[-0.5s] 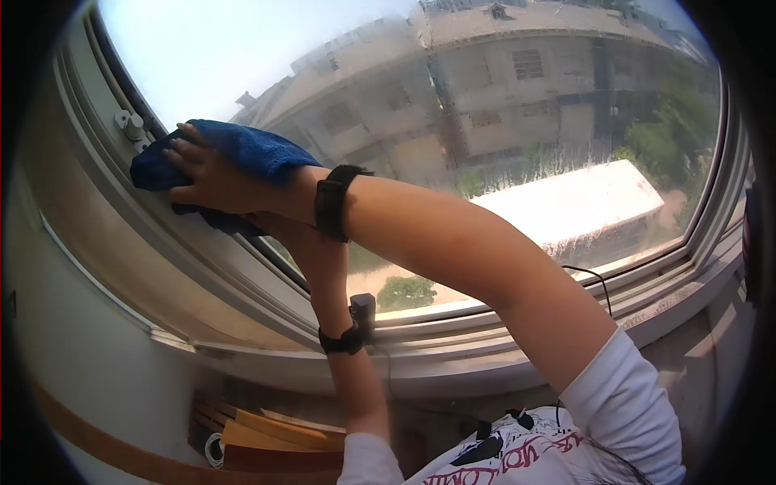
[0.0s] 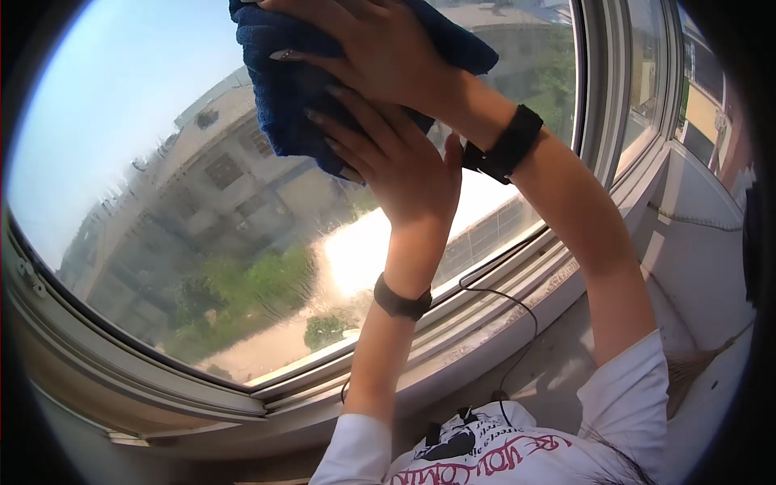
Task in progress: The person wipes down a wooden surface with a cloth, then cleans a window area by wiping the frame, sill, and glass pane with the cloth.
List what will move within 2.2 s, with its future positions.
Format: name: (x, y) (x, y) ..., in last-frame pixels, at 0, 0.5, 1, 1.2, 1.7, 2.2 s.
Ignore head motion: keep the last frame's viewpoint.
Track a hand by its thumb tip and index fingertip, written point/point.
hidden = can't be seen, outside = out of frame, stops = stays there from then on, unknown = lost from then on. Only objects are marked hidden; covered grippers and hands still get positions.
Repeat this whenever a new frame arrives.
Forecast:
blue cleaning cloth: (333, 79) (550, 193) (422, 340) (346, 374) (310, 386) (459, 316)
left hand: (451, 135)/(369, 91) (532, 240)/(534, 217) (435, 383)/(421, 363) (365, 414)/(353, 403) (317, 417)/(301, 412) (464, 360)/(456, 341)
right hand: (286, 59)/(265, 11) (562, 181)/(574, 161) (429, 348)/(420, 329) (352, 393)/(332, 375) (320, 407)/(297, 398) (463, 342)/(449, 320)

